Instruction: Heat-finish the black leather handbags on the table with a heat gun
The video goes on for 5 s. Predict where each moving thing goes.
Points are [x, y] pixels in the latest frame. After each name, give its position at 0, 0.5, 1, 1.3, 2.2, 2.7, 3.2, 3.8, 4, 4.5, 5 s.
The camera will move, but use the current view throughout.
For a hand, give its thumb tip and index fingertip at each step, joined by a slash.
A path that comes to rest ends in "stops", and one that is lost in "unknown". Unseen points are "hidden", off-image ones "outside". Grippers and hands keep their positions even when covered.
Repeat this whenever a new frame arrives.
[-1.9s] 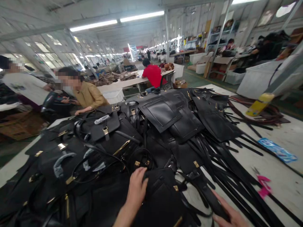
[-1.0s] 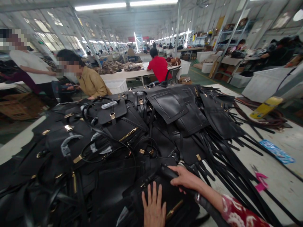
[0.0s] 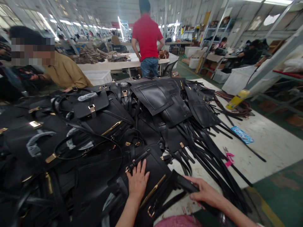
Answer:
black heat gun with hose: [188, 186] [189, 188] [193, 175] [178, 221] [126, 204] [122, 202] [115, 198] [157, 182] [184, 186] [162, 160] [198, 174]
black leather handbag with gold zipper: [143, 183] [143, 183] [143, 183] [143, 183] [142, 195] [140, 190] [140, 185] [140, 183] [143, 182] [132, 177] [139, 169]
left hand: [146, 172]/[146, 160] [147, 171]/[147, 160] [150, 165]/[150, 155] [127, 194]/[132, 184] [115, 212]/[101, 200] [103, 206]/[104, 196] [105, 206]/[108, 190] [116, 197]/[118, 190] [117, 196]/[119, 189] [101, 196]/[103, 186] [145, 184]/[153, 172]
right hand: [193, 196]/[182, 176] [192, 198]/[179, 178] [195, 189]/[187, 168] outside/[171, 213] [124, 215]/[120, 193] [123, 215]/[118, 190] [113, 212]/[109, 191] [157, 196]/[155, 173] [183, 192]/[180, 175] [160, 164]/[158, 150] [198, 183]/[197, 165]

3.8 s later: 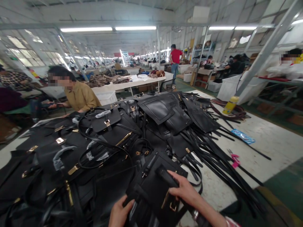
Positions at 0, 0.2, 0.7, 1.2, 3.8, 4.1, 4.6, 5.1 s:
black heat gun with hose: [170, 181] [196, 186] [172, 162] [206, 172] [148, 183] [195, 176] [194, 160] [200, 173]
black leather handbag with gold zipper: [154, 189] [156, 189] [147, 182] [151, 175] [166, 178] [165, 175] [163, 179] [163, 178]
left hand: [135, 200]/[135, 196] [135, 199]/[136, 194] [124, 194]/[125, 187] [159, 186]/[165, 175] [174, 219]/[177, 205] [153, 179]/[154, 168] [153, 172]/[151, 160] [152, 174]/[150, 161]
right hand: [172, 192]/[167, 173] [196, 190]/[191, 177] [171, 165]/[167, 153] [207, 179]/[205, 165] [148, 193]/[144, 175] [195, 185]/[193, 169] [190, 156]/[188, 150] [200, 169]/[197, 163]

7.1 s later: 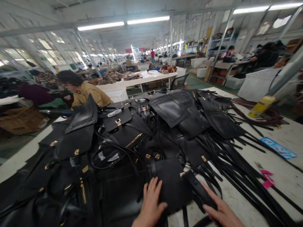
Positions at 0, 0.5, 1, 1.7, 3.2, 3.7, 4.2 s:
black heat gun with hose: [201, 191] [215, 187] [231, 195] [185, 196] [188, 175] [179, 174] [178, 170]
black leather handbag with gold zipper: [144, 190] [153, 192] [170, 202] [169, 198] [170, 198] [167, 202] [167, 204]
left hand: [159, 200]/[160, 180] [176, 196]/[178, 188] [174, 210]/[172, 187] [172, 219]/[170, 191] [162, 171]/[162, 162] [165, 167]/[164, 167] [161, 170]/[161, 169]
right hand: [206, 203]/[201, 182] [220, 199]/[217, 180] [239, 218]/[229, 190] [188, 205]/[182, 184] [185, 176]/[183, 163] [178, 179]/[174, 164] [176, 174]/[174, 160]

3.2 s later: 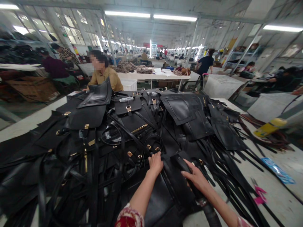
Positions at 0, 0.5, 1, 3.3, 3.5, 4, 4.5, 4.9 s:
black heat gun with hose: [186, 170] [177, 167] [177, 163] hidden [180, 168] [190, 174] [175, 169] [180, 165]
black leather handbag with gold zipper: [161, 189] [157, 191] [157, 193] [155, 198] [156, 199] [162, 189] [159, 194] [162, 195]
left hand: [160, 162]/[161, 154] [163, 159]/[162, 159] [160, 160]/[160, 160] [126, 206]/[127, 201] [125, 225]/[124, 216] [164, 156]/[163, 155] [161, 159]/[162, 161] [161, 165]/[162, 163]
right hand: [183, 170]/[182, 159] [175, 170]/[174, 157] [175, 166]/[175, 154] unknown

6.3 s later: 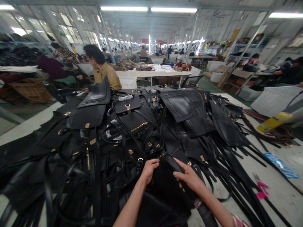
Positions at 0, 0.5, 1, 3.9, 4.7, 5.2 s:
black heat gun with hose: [175, 168] [189, 170] [195, 213] hidden [210, 192] [184, 161]
black leather handbag with gold zipper: [160, 195] [171, 168] [172, 170] [179, 170] [180, 174] [177, 177]
left hand: [162, 164]/[163, 163] [154, 150]/[153, 143] [165, 210]/[165, 212] [197, 193]/[196, 179] [178, 198]/[178, 179] [182, 213]/[181, 190]
right hand: [175, 172]/[174, 157] [189, 179]/[189, 162] outside/[190, 202] unknown

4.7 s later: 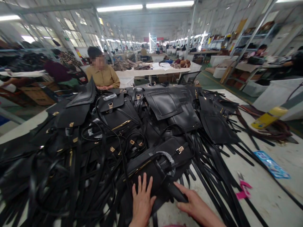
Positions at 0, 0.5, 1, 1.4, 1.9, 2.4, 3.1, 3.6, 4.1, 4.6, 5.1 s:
black heat gun with hose: [176, 192] [157, 161] [152, 170] [158, 207] outside [146, 216] outside outside outside [136, 206] [145, 183]
black leather handbag with gold zipper: [155, 173] [153, 175] [152, 182] [153, 181] [157, 181] [154, 184] [154, 199] [155, 195] [152, 197] [154, 197] [149, 197]
left hand: [150, 196]/[152, 178] [151, 211]/[154, 189] [123, 196]/[124, 192] outside/[126, 224] outside outside outside outside outside [104, 201]/[108, 198] [124, 190]/[114, 177]
right hand: [183, 206]/[173, 184] [153, 161]/[152, 152] [153, 176]/[150, 162] [167, 221]/[154, 198] outside outside/[139, 207] outside outside/[132, 219] outside [141, 221]/[131, 193] [148, 199]/[143, 173]

